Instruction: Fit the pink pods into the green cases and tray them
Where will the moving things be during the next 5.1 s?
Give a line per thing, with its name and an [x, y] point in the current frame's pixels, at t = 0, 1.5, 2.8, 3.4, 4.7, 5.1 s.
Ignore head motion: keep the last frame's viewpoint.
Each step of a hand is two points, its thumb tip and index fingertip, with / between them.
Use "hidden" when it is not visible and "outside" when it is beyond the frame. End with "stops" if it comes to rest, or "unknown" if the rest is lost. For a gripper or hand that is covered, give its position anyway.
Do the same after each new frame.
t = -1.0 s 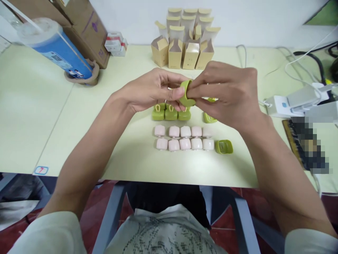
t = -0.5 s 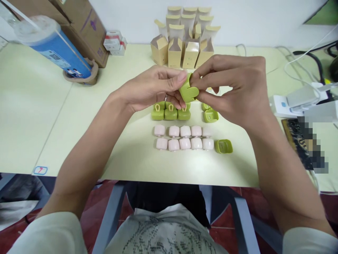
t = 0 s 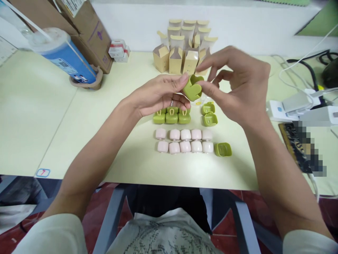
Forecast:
green case: [193, 87] [197, 84] [198, 106] [196, 106] stops
small yellow loop: hidden [188, 84] [198, 100] stops
left hand: [196, 78]/[195, 93] [202, 83]/[186, 94] [160, 108]/[156, 93] [162, 125]/[164, 91] [162, 113]/[161, 81] [212, 129]/[225, 122]
right hand: [196, 79]/[195, 73] [189, 82]/[187, 77] [195, 107]/[194, 100] [196, 107]/[193, 99] [232, 97]/[234, 100] [239, 109]/[246, 110]

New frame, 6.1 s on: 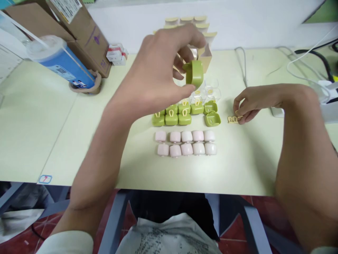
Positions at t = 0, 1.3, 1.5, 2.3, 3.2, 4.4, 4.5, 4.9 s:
green case: [194, 73] [204, 74] [204, 80] [200, 81] [204, 76] [197, 74] [196, 78] [206, 107]
small yellow loop: hidden hidden hidden hidden hidden [196, 60] [196, 65] [206, 101]
left hand: [189, 89]/[206, 63] [209, 99]/[210, 61] [212, 105]/[212, 71] [212, 99]/[205, 71] [218, 101]/[217, 61] [217, 46]/[190, 69] [219, 62]/[193, 74] [183, 83]/[175, 86]

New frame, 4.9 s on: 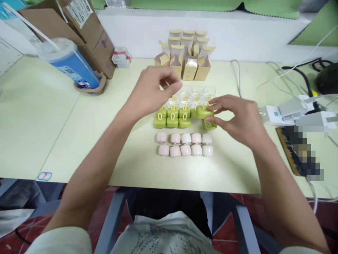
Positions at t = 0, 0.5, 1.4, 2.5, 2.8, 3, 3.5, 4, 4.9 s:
green case: [204, 111] [199, 123] [197, 121] stops
green case: [209, 112] [209, 112] [208, 111] [229, 122] [225, 140] [225, 139] [225, 139] [225, 139] [242, 129]
green case: [209, 125] [209, 125] [211, 123] [234, 135] [227, 154] stops
small yellow loop: [205, 106] [199, 118] stops
small yellow loop: [231, 126] [231, 126] [231, 126] [231, 126] [231, 126] [231, 126] [245, 112] hidden hidden
left hand: [187, 90]/[179, 91] [161, 116]/[156, 112] [160, 117]/[156, 109] [150, 104]/[147, 101] [150, 101]/[147, 100] [149, 102]/[147, 102] [142, 104]/[145, 105] [143, 101]/[144, 105] [180, 142]/[184, 134]
right hand: [205, 116]/[207, 112] [203, 125]/[198, 122] [204, 121]/[200, 120] [236, 127]/[232, 128] [230, 145]/[228, 145] [238, 128]/[236, 124] [242, 121]/[240, 113] [241, 122]/[241, 122] [244, 125]/[242, 126]

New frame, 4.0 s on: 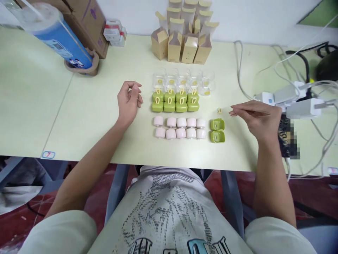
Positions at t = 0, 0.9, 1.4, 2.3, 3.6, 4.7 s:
green case: [217, 125] [233, 114] [185, 125] [188, 135] [190, 137] [194, 136]
left hand: [140, 85]/[140, 90] [174, 123]/[178, 116] [195, 138]/[188, 115] [198, 149]/[196, 127] [199, 155]/[203, 129] [199, 146]/[205, 127]
right hand: [233, 109]/[233, 108] [235, 110]/[233, 112] [219, 121]/[221, 115] [191, 137]/[187, 141] [195, 145]/[192, 149] [190, 140]/[195, 121]

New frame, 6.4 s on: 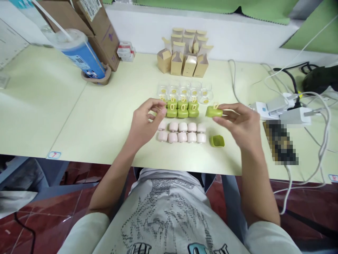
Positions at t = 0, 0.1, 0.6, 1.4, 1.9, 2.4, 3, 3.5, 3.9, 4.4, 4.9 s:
green case: [214, 112] [217, 106] [205, 106] stops
green case: [217, 141] [217, 141] [217, 141] [217, 141] [217, 141] [217, 141] [220, 140] [190, 127] [190, 127] [191, 134] [189, 138]
small yellow loop: [215, 106] [218, 100] [206, 100] stops
small yellow loop: [219, 117] [219, 117] [219, 117] [219, 117] [222, 118] hidden hidden [224, 121] [208, 129] hidden hidden
left hand: [166, 110]/[166, 106] [159, 110]/[158, 104] [162, 114]/[157, 103] [162, 116]/[158, 104] [161, 116]/[157, 104] [158, 115]/[159, 115] [167, 116]/[170, 117] [199, 137]/[196, 121] [196, 137]/[195, 121] [197, 144]/[202, 128] [198, 152]/[203, 130]
right hand: [209, 119]/[215, 110] [212, 112]/[218, 106] [204, 110]/[206, 106] [223, 118]/[222, 112] [225, 125]/[219, 118] [236, 128]/[227, 128] [228, 135]/[223, 138] [212, 125]/[206, 118] [204, 130]/[196, 124] [197, 137]/[191, 141] [193, 140]/[187, 143]

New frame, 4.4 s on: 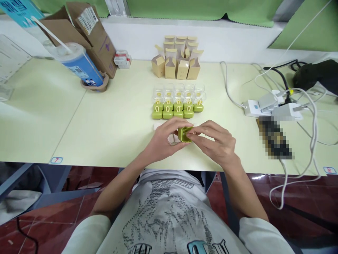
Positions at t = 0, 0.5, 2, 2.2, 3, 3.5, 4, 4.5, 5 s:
green case: [184, 134] [183, 138] [185, 136] [184, 134] [191, 136] [185, 137] [178, 130] [202, 116] [199, 115]
small yellow loop: hidden hidden hidden hidden [184, 129] [179, 130] [189, 121] [195, 115] [200, 111]
left hand: [191, 143]/[194, 128] [192, 151]/[196, 129] [194, 154]/[192, 131] [193, 150]/[192, 128] [190, 128]/[184, 129] [186, 126]/[176, 129] [181, 121]/[173, 124] [155, 111]/[155, 110] [157, 113]/[159, 112]
right hand: [191, 136]/[184, 140] [187, 140]/[181, 142] [190, 140]/[186, 145] [195, 139]/[187, 138] [182, 135]/[190, 129] [179, 137]/[185, 131] [179, 135]/[178, 125] [207, 117]/[204, 115] [206, 120]/[197, 116]

